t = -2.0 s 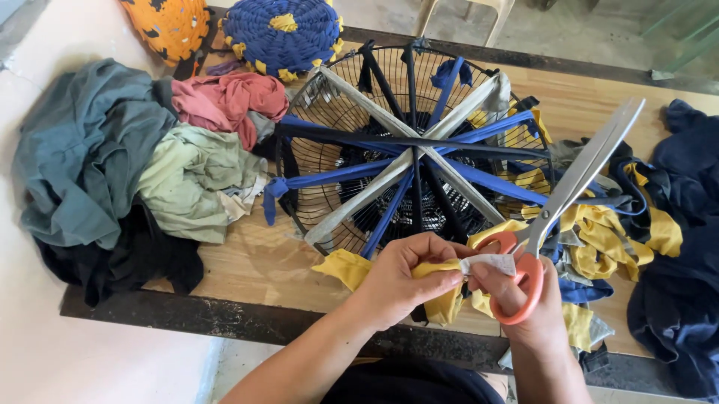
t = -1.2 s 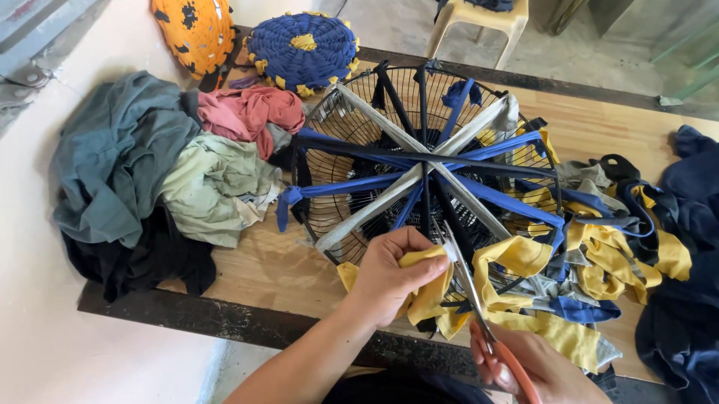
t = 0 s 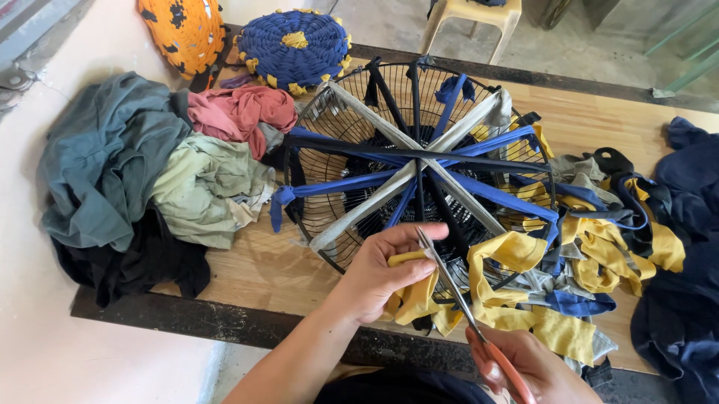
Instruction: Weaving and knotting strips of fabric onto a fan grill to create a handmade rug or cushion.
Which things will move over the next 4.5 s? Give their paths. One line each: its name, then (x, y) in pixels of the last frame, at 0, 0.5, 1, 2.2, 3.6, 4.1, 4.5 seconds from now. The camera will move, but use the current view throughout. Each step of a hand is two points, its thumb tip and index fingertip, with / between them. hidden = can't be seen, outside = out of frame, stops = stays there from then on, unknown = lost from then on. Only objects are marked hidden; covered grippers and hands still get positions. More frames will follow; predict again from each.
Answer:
orange-handled scissors: (465, 310) (484, 296) (590, 277) (601, 269) (536, 252) (551, 243) (543, 238)
yellow fabric strip: (413, 283) (415, 293) (437, 310) (459, 307) (436, 267) (457, 276) (459, 280)
left hand: (430, 266)/(438, 238) (437, 282)/(446, 276) (455, 309)/(461, 297) (363, 237)/(366, 236) (424, 274)/(415, 238) (459, 270)/(454, 272) (455, 274)/(451, 276)
right hand: (481, 366)/(468, 358) (487, 352)/(470, 346) (527, 307)/(527, 297) (551, 303)/(554, 291) (491, 303)/(499, 306) (483, 299)/(486, 268) (483, 289)/(485, 286)

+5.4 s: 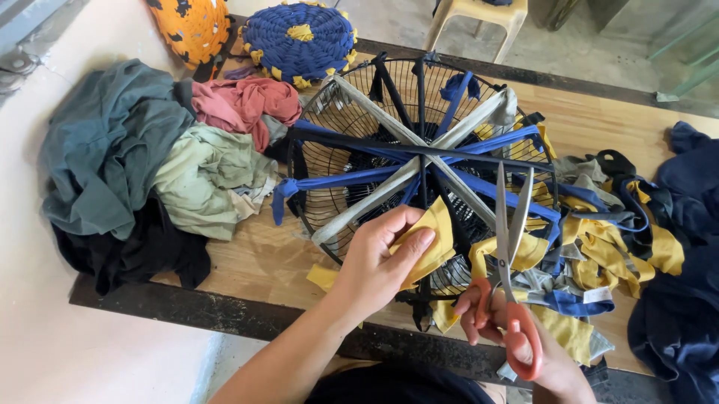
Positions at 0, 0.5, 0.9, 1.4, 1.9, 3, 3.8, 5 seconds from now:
orange-handled scissors: (504, 269) (569, 260) (591, 274) (600, 275) (587, 273) (558, 251) (612, 266) (513, 277)
yellow fabric strip: (427, 245) (456, 287) (472, 284) (473, 292) (480, 290) (472, 295) (466, 283) (250, 213)
left hand: (431, 236)/(433, 238) (463, 294)/(458, 280) (465, 301)/(458, 293) (464, 306)/(457, 305) (471, 312)/(460, 300) (472, 304)/(465, 298) (463, 294)/(456, 269) (250, 215)/(241, 210)
right hand: (514, 328)/(480, 321) (477, 295)/(476, 276) (485, 298)/(489, 280) (488, 303)/(498, 287) (487, 306)/(490, 281) (487, 304)/(488, 283) (501, 286)/(506, 282) (479, 298)/(488, 289)

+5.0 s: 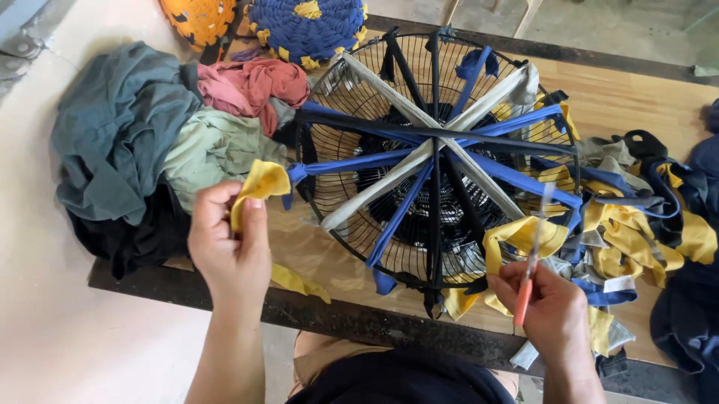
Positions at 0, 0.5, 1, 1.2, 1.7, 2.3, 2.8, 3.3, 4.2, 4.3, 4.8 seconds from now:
orange-handled scissors: (531, 264) (693, 195) outside outside (653, 195) (657, 183) outside (685, 204) (710, 207) (716, 198) outside
yellow fabric strip: (258, 196) (300, 238) (300, 238) (300, 238) (305, 244) (570, 349) (574, 289) (574, 289) (574, 289) (574, 289) hidden
yellow fabric strip: (519, 236) (519, 267) (394, 235) (277, 255) (294, 290) (615, 325) (513, 285) (513, 285) (513, 285) (513, 285) hidden
yellow fabric strip: hidden hidden hidden (618, 225) (618, 225) (615, 227) (697, 213) (518, 155) (453, 231) (442, 235) (568, 316)
long yellow fabric strip: hidden hidden hidden hidden hidden hidden hidden hidden (642, 215) (630, 217) (677, 199)
left hand: (258, 198)/(248, 193) (483, 248)/(467, 176) (332, 208)/(365, 197) (219, 190)/(235, 190) (299, 257)/(277, 236) (553, 321)/(568, 309) (695, 234)/(707, 155) (474, 132)/(488, 124) (460, 231)/(458, 206) (444, 240)/(444, 209) (552, 318)/(578, 287)
right hand: (495, 285)/(504, 275) (582, 270)/(584, 280) (624, 249)/(623, 250) (640, 237)/(651, 229) (644, 221)/(652, 225) (652, 204)/(654, 214) outside (620, 230)/(627, 217) (652, 234)/(640, 227) (644, 208)/(653, 211) (709, 182)/outside

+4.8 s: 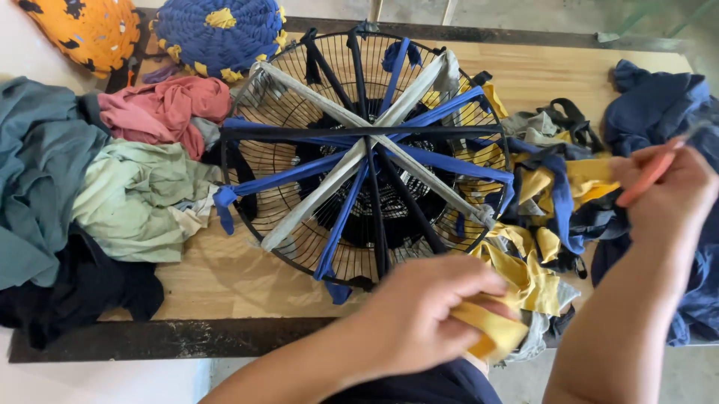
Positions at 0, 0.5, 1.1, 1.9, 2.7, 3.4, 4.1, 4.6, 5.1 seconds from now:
orange-handled scissors: (677, 144) outside (631, 184) (449, 268) (485, 257) (515, 237) (522, 252) (506, 258) (504, 258)
yellow fabric strip: (494, 325) (535, 293) (535, 293) hidden hidden hidden hidden hidden hidden
long yellow fabric strip: (593, 177) (601, 230) (459, 247) (404, 284) (421, 300) (424, 287) (424, 290) (421, 288) (418, 284)
left hand: (483, 326)/(501, 292) (571, 263)/(563, 188) (350, 267)/(352, 265) (401, 294)/(400, 294) (418, 286)/(419, 290) (427, 318)/(416, 299) (424, 305)/(413, 298) (417, 296)/(404, 296) (417, 298)/(409, 287)
right hand: (617, 159)/(636, 159) (687, 176)/(702, 162) (552, 224)/(559, 217) (444, 335)/(423, 269) (441, 304)/(442, 275) (460, 279)/(458, 265) (452, 290)/(456, 283) (439, 300)/(447, 274) (440, 295)/(446, 279)

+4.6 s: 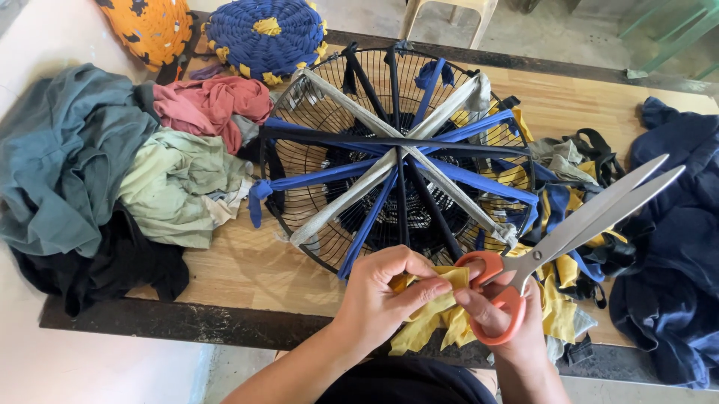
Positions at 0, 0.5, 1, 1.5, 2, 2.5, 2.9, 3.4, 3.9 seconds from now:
orange-handled scissors: (535, 256) (534, 257) (447, 293) (446, 291) (446, 293) (455, 288) (584, 224) (556, 213) (556, 213)
long yellow fabric strip: (447, 281) (445, 277) (409, 246) (415, 254) (413, 248) (407, 248) (422, 264) (441, 272) (432, 270)
left hand: (446, 286)/(433, 285) (446, 287)/(438, 277) (420, 249)/(416, 247) (429, 262)/(419, 261) (420, 255)/(415, 252) (417, 253)/(413, 251) (414, 258)/(423, 253) (431, 271)/(430, 262) (446, 279)/(427, 259)
right hand: (462, 295)/(472, 272) (464, 291)/(470, 276) (451, 350)/(443, 325) (447, 348)/(453, 338) (457, 349)/(469, 347) (462, 344)/(465, 333) (563, 246)/(586, 249) (457, 266)/(458, 261) (457, 255)/(453, 254)

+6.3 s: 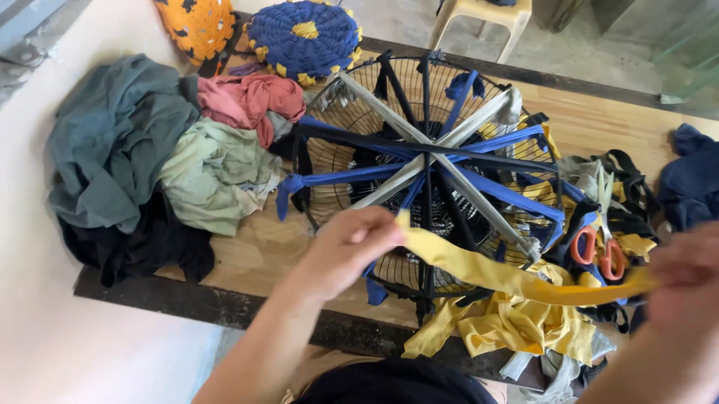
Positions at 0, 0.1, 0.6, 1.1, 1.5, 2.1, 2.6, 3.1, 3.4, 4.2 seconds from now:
fan grill with fabric spokes: (428, 165) (428, 165) (429, 167) (432, 176) (428, 195) stops
long yellow fabric strip: (511, 281) (497, 271) (468, 260) (495, 258) (484, 221) (414, 197) (409, 201) (430, 196) (436, 189) (432, 191)
left hand: (400, 234)/(404, 243) (440, 243)/(440, 250) (434, 270)/(428, 262) (465, 322)/(447, 323) (412, 191)/(420, 186) (391, 184)/(401, 181) (398, 207)/(403, 199) (396, 118)/(390, 119) (430, 128)/(426, 131) (414, 147)/(418, 148)
right hand: (701, 266)/(704, 279) (561, 240)/(556, 217) (481, 256)/(478, 259) (501, 230)/(506, 225) (478, 199)/(478, 199) (402, 206)/(418, 203) (405, 195)/(418, 198) (466, 148)/(457, 160) (434, 146)/(436, 152) (443, 140)/(437, 148)

